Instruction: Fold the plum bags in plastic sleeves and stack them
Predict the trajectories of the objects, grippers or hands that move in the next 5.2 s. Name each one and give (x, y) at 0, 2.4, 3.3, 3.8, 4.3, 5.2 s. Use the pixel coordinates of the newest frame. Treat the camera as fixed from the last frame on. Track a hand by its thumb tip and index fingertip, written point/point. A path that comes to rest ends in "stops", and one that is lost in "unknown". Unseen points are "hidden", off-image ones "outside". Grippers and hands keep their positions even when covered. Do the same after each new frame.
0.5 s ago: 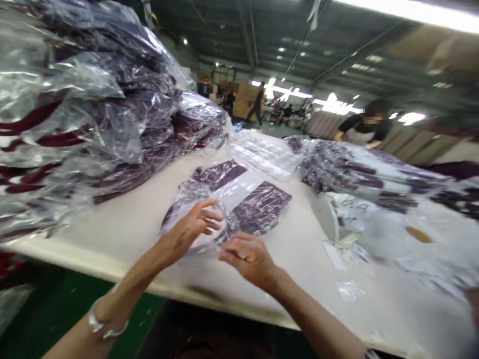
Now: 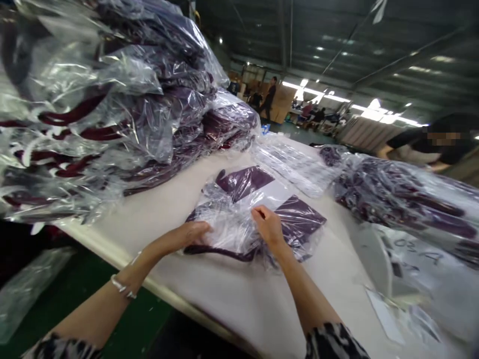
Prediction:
plum handbag in plastic sleeve: (254, 214) (257, 219) (247, 216) (249, 216) (240, 215) (241, 213)
left hand: (212, 225)/(212, 234) (239, 209)/(235, 191) (240, 210)/(235, 192) (238, 209)/(235, 192) (237, 205)/(232, 190) (239, 202)/(232, 188)

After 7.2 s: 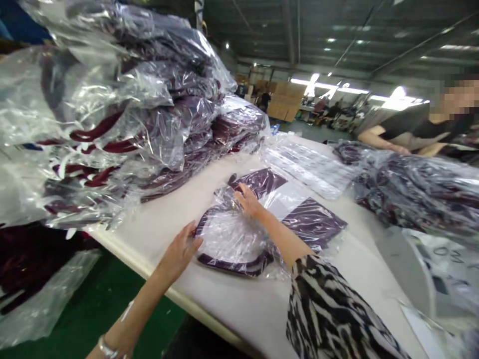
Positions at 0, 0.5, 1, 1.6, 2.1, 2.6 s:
plum handbag in plastic sleeve: (268, 219) (271, 212) (276, 175) (301, 138) (326, 157) (288, 172)
left hand: (200, 234)/(196, 220) (207, 224)/(201, 229) (229, 189)/(223, 201) (241, 131)/(239, 145) (263, 147)/(264, 156) (259, 165)/(252, 173)
right hand: (235, 193)/(238, 182) (240, 203)/(246, 190) (264, 233)/(264, 211) (328, 102)/(323, 121) (386, 86)/(367, 106) (326, 165)/(327, 170)

